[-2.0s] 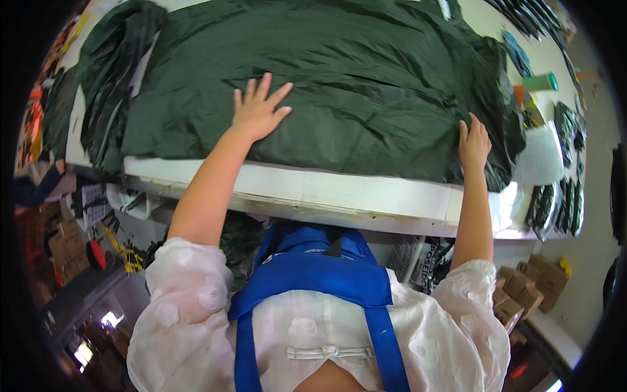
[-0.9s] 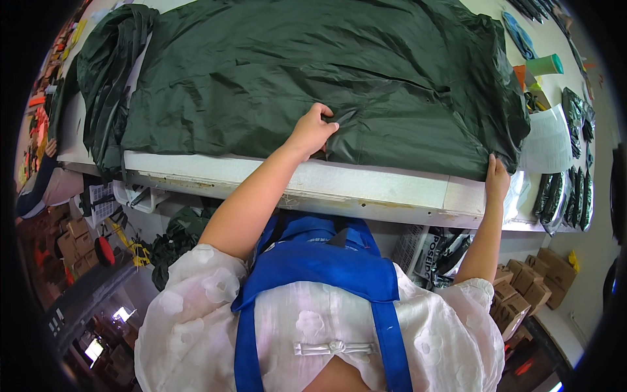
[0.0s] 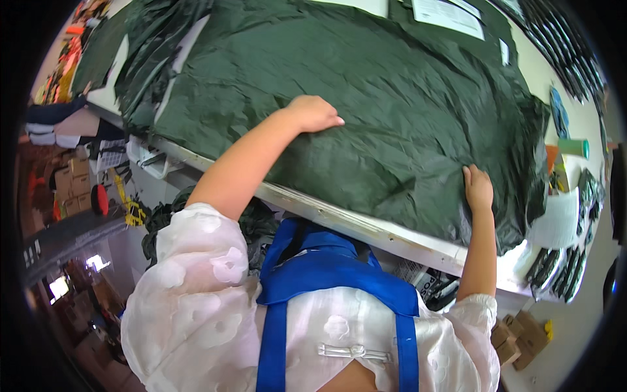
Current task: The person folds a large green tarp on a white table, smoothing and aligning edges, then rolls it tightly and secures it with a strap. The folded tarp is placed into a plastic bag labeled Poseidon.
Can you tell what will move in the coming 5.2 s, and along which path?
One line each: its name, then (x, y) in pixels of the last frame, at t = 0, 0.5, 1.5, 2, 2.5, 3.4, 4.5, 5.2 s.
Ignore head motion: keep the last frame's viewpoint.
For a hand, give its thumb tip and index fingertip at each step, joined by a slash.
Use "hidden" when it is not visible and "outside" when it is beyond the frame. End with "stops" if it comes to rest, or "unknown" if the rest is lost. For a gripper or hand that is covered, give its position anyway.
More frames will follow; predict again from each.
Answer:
large dark green tarp-like raincoat: (358, 118) (317, 112) (390, 127) (449, 109) (423, 127) (414, 124) (345, 98) (360, 123)
left hand: (344, 123)/(327, 121) (261, 92)/(254, 79) (480, 124)/(491, 104) (480, 141)/(492, 124) (468, 117)/(469, 108) (479, 107)/(490, 92) (386, 132)/(374, 100) (314, 81)/(313, 47)
right hand: (466, 169)/(471, 175) (469, 179)/(474, 187) (550, 119)/(538, 126) (510, 108)/(505, 97) (514, 196)/(521, 177) (495, 161)/(502, 146) (424, 163)/(427, 118) (467, 120)/(484, 107)

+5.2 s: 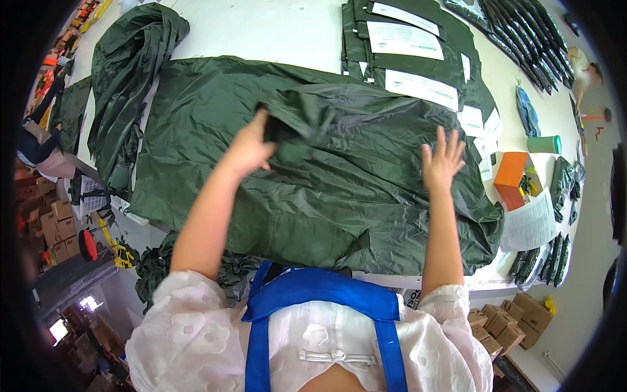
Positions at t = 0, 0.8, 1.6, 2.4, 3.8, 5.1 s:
large dark green tarp-like raincoat: (318, 171) (304, 152) (304, 157) (292, 163) (311, 168) (326, 209)
left hand: (268, 142)/(263, 106) (235, 79)/(234, 88) (267, 65)/(270, 58) (301, 191)/(301, 162) (278, 86)/(283, 73) (275, 237)/(275, 210)
right hand: (424, 149)/(440, 133) (445, 120)/(449, 120) (448, 125)/(454, 114) (399, 204)/(403, 186) (444, 134)/(448, 123) (492, 213)/(491, 205)

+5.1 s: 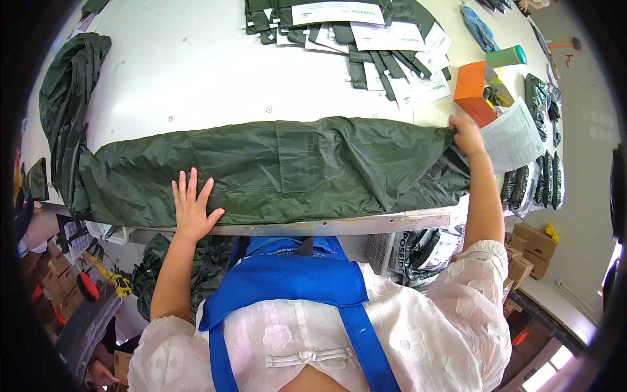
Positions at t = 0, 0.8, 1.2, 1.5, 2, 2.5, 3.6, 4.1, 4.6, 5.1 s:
large dark green tarp-like raincoat: (284, 171) (259, 146) (259, 146) (259, 146) (259, 146) (253, 140) (257, 136) (256, 130) (250, 134) (247, 138)
left hand: (221, 208)/(211, 180) (232, 203)/(222, 174) (144, 201)/(128, 190) (95, 160)/(86, 164) (94, 178)/(90, 178) (112, 202)/(109, 197) (111, 197)/(109, 191) (105, 188)/(102, 184) (109, 189)/(100, 187) (105, 193)/(90, 194)
right hand: (462, 132)/(458, 123) (317, 139)/(326, 108) (259, 176)/(251, 150) (265, 176)/(260, 149) (233, 180)/(231, 151) (190, 193)/(179, 174) unknown

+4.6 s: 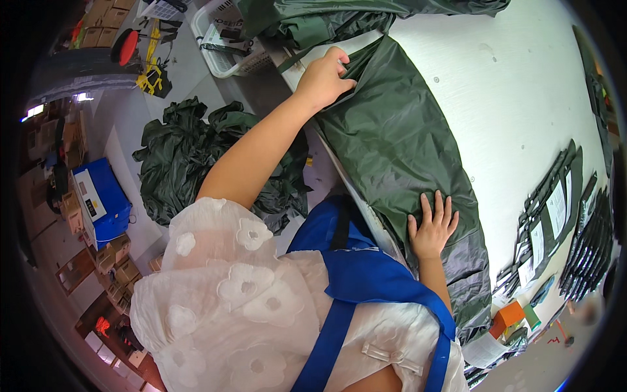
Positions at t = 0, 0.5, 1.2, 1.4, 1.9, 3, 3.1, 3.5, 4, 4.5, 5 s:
large dark green tarp-like raincoat: (411, 167) (409, 168) (400, 203) (400, 203) (400, 203) (407, 178) (401, 181) (394, 176) (392, 171) (390, 168) (392, 160)
red thread snips: hidden hidden hidden hidden (435, 334) (372, 67) (376, 72) (378, 82) (367, 78) (386, 87) (374, 76)
left hand: (353, 84)/(343, 62) (346, 81)/(328, 47) (385, 143)/(410, 123) (374, 133)/(392, 108) (373, 127)/(389, 101) (341, 89)/(340, 74) (336, 76)/(334, 63) (344, 73)/(341, 67) (350, 78)/(344, 69) (340, 86)/(338, 68) (344, 72)/(343, 69)
right hand: (412, 216)/(425, 195) (412, 216)/(424, 196) (437, 242)/(460, 227) (473, 315)/(481, 316) (430, 333)/(428, 334) (360, 67)/(370, 66) (362, 71)/(372, 73) (366, 83)/(371, 65) (366, 78)/(365, 68) (372, 87)/(376, 79) (367, 73)/(374, 66)

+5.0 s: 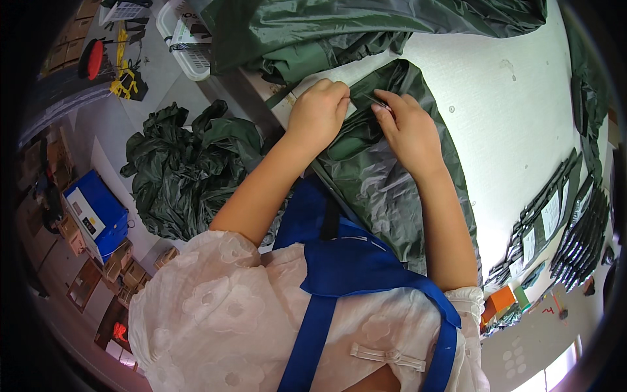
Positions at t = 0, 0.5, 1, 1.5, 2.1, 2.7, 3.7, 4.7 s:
large dark green tarp-like raincoat: (397, 191) (397, 189) (400, 182) (426, 198) (430, 218) (436, 233) (441, 237) (459, 269)
red thread snips: (382, 105) (360, 101) (457, 97) (482, 120) stops
left hand: (346, 99)/(345, 96) (342, 101)/(342, 96) (334, 106)/(320, 82) (353, 110)/(343, 86) (356, 115)/(358, 92) (371, 155)/(399, 132) (364, 175)/(366, 147) (431, 299)/(451, 289)
right hand: (376, 110)/(382, 94) (369, 109)/(369, 93) (449, 102)/(463, 87) (354, 171)/(367, 141) (374, 139)/(372, 126) (412, 157)/(401, 139) (401, 164)/(419, 151) (499, 310)/(503, 298)

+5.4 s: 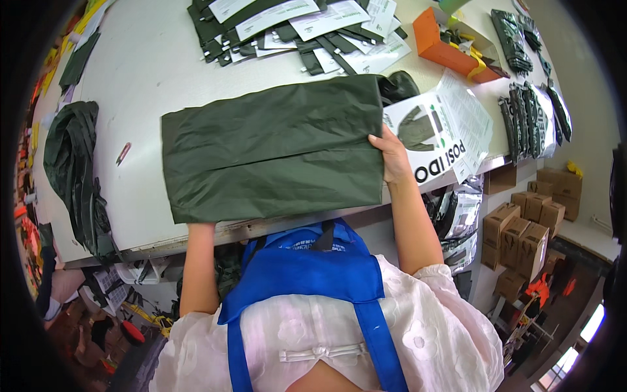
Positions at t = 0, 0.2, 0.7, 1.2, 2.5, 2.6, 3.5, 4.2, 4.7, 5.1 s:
large dark green tarp-like raincoat: (279, 152) (274, 152) (279, 155) (285, 158) (280, 147) (285, 141) (301, 146) (302, 156) (295, 157) (295, 157)
white Poseidon printed card: (423, 137) (423, 137) (456, 108) (515, 48) (489, 54) stops
left hand: (220, 179)/(204, 159) (214, 182)/(198, 162) (215, 190)/(198, 172) (217, 187)/(199, 170) (215, 184)/(199, 168) (215, 183)/(200, 167) (242, 228)/(245, 215) (227, 148)/(219, 124) (258, 187)/(250, 155) (228, 149)/(218, 123)
right hand: (366, 136)/(357, 119) (347, 144)/(348, 134) (480, 149)/(482, 135) (513, 82)/(505, 65) (369, 114)/(368, 117) (382, 104)/(380, 108) (415, 123)/(421, 128) (412, 121)/(417, 118) (380, 126)/(392, 104) (383, 126)/(395, 104)

